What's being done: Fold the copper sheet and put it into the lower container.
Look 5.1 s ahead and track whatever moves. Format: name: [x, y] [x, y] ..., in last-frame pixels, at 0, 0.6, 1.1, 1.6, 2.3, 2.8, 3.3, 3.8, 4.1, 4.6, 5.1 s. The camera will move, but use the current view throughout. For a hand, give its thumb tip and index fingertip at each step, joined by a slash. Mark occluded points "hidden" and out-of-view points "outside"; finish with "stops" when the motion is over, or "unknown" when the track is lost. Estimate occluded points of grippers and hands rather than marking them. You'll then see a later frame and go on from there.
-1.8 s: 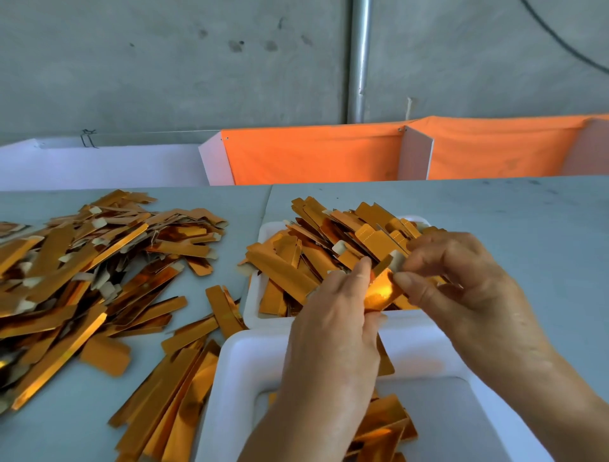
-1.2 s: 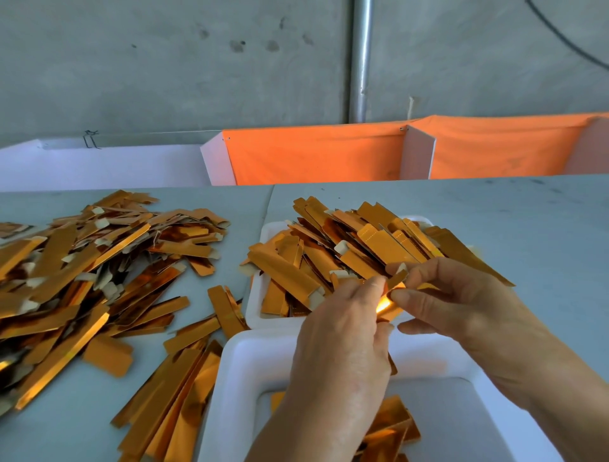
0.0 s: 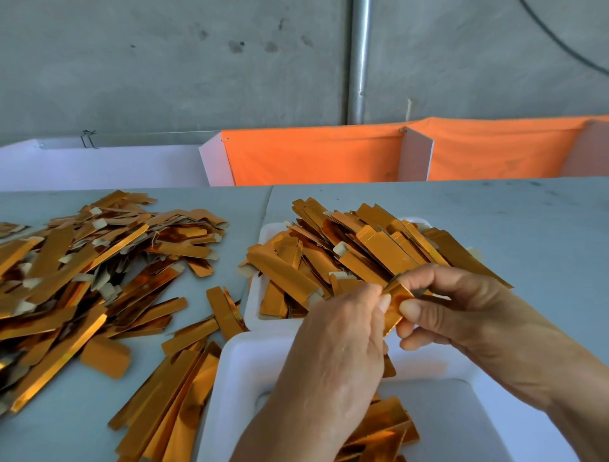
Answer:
copper foil sheet: [393, 305] [388, 313] [379, 305] [375, 308] [377, 315] [379, 320] [377, 320] [382, 320] [386, 321] [383, 325] [376, 406]
copper foil sheet: [366, 325] [366, 325] [366, 325] [366, 325] [366, 325] [366, 325] [366, 325] [366, 325] [366, 325] [366, 325] [348, 368]
left hand: [394, 286]/[394, 287] [434, 316]/[410, 276] [395, 322]/[398, 276] [391, 328]/[395, 277] [393, 331]/[400, 280] [389, 334]/[399, 285] [387, 333]/[399, 283] [387, 332]/[401, 275] [398, 340]/[404, 282] [382, 347]/[402, 302] [348, 316]/[348, 306]
right hand: [406, 314]/[385, 304] [412, 316]/[388, 299] [423, 300]/[410, 288] [428, 316]/[407, 294] [423, 310]/[392, 293] [407, 321]/[399, 307] [408, 317]/[398, 303] [409, 311]/[397, 304] [431, 314]/[401, 297] [397, 308]/[391, 312] [354, 333]/[378, 329]

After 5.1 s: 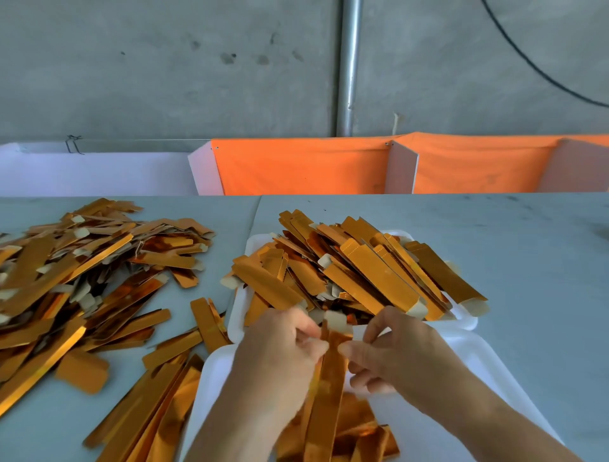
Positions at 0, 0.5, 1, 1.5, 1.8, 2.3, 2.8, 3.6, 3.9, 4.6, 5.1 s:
copper foil sheet: [328, 381] [344, 334] [347, 315] [361, 312] [365, 313] [371, 316] [365, 316] [362, 320] [362, 323] [360, 328] [361, 336]
left hand: [330, 328]/[330, 319] [357, 327]/[329, 305] [366, 317]/[342, 252] [374, 315]/[359, 257] [369, 314]/[368, 272] [370, 314]/[377, 274] [391, 323]/[374, 276] [378, 337]/[383, 295] [375, 339]/[382, 303] [373, 339]/[375, 295] [370, 340]/[378, 301]
right hand: [336, 346]/[359, 341] [363, 305]/[376, 295] [363, 313]/[362, 304] [377, 315]/[370, 309] [375, 317]/[370, 309] [388, 312]/[374, 308] [379, 310]/[371, 312] [399, 340]/[391, 306] [399, 324]/[390, 311] [387, 332]/[377, 312] [376, 335]/[374, 325]

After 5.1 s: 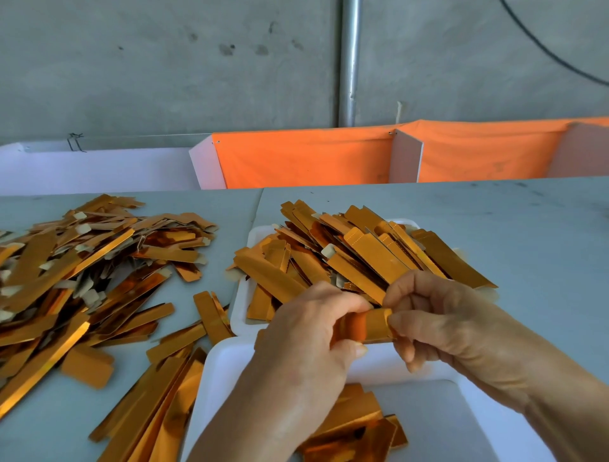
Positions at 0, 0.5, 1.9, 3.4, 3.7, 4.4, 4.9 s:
copper foil sheet: [366, 326] [363, 325] [372, 318] [369, 309] [363, 304] [363, 316] [360, 317]
left hand: [375, 330]/[384, 290] [370, 333]/[383, 294] [381, 321]/[398, 278] [387, 315]/[383, 271] [382, 321]/[373, 274] [383, 330]/[378, 271] [381, 330]/[377, 272]
right hand: [381, 325]/[379, 314] [393, 325]/[382, 310] [402, 286]/[356, 321] [394, 306]/[381, 292] [399, 299]/[391, 292] [391, 317]/[388, 311] [388, 309]/[376, 301]

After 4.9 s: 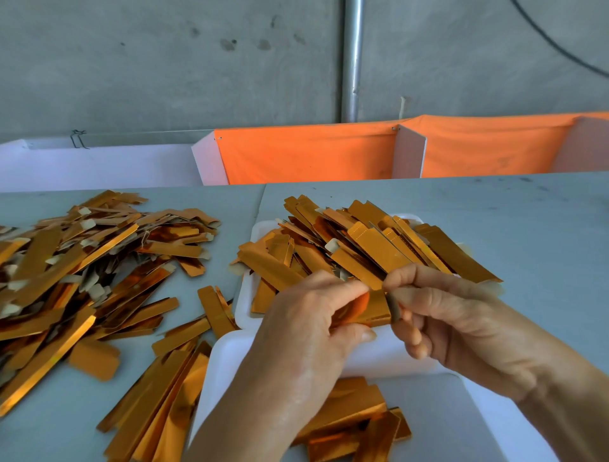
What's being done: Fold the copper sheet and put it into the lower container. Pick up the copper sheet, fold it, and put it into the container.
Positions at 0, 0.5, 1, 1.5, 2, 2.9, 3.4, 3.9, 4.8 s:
copper foil sheet: [364, 310] [365, 314] [364, 314] [359, 316] [366, 314] [364, 327] [346, 388] stops
copper foil sheet with perforated creases: [380, 248] [380, 248] [380, 248] [380, 248] [380, 248] [380, 248] [388, 256] [376, 273] [327, 265]
left hand: [385, 322]/[381, 265] [385, 328]/[384, 274] [385, 329]/[378, 305] [385, 329]/[384, 312] [387, 329]/[393, 302] [381, 340]/[377, 315] [374, 338]/[366, 330] [378, 331]/[377, 315] [351, 274]/[343, 258]
right hand: [393, 301]/[380, 293] [389, 314]/[382, 301] [380, 313]/[382, 298] [380, 317]/[376, 300] [416, 314]/[388, 289] [392, 319]/[375, 315] [418, 272]/[417, 257] [409, 284]/[414, 272] [367, 302]/[361, 292]

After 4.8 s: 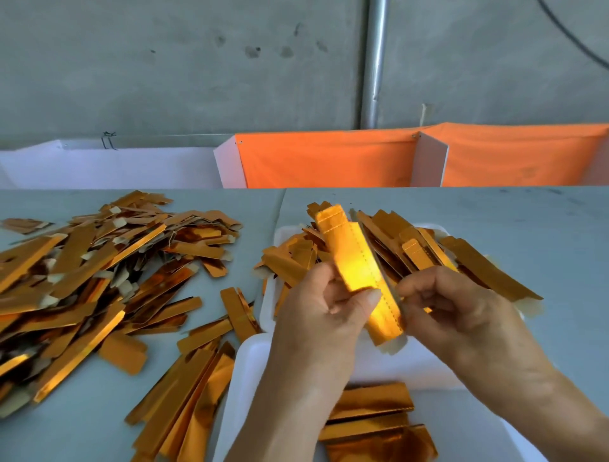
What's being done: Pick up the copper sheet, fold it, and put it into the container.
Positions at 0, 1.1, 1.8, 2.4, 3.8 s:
copper foil sheet with perforated creases: [360, 274] [369, 290] [387, 289] [397, 306] [397, 323]
left hand: [382, 284]/[374, 268] [376, 297]/[390, 284] [396, 289]/[396, 291] [410, 317]/[416, 313] [435, 325]/[402, 313]
right hand: [396, 313]/[391, 303] [382, 305]/[381, 290] [409, 300]/[394, 291] [422, 294]/[420, 312] [426, 312]/[409, 307]

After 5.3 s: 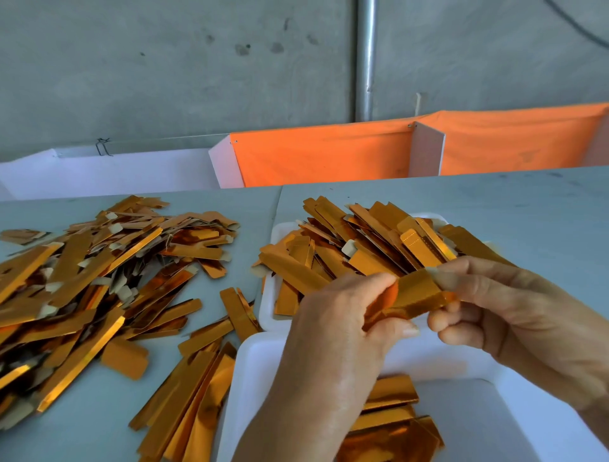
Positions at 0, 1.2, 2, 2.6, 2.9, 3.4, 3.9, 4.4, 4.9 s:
copper foil sheet with perforated creases: [407, 296] [399, 279] [390, 326] [369, 341] [371, 346] [367, 305] [381, 284] [405, 284] [412, 319]
left hand: [438, 320]/[415, 265] [424, 301]/[411, 227] [381, 317]/[404, 256] [363, 305]/[376, 295] [363, 301]/[390, 287] [373, 282]/[370, 253] [406, 294]/[397, 245] [419, 294]/[399, 222] [413, 300]/[417, 264]
right hand: [472, 303]/[428, 292] [445, 305]/[412, 287] [445, 325]/[414, 311] [388, 372]/[386, 359] [395, 358]/[394, 351] [398, 327]/[400, 309] [397, 304]/[399, 222] [415, 296]/[404, 218] [418, 309]/[404, 292]

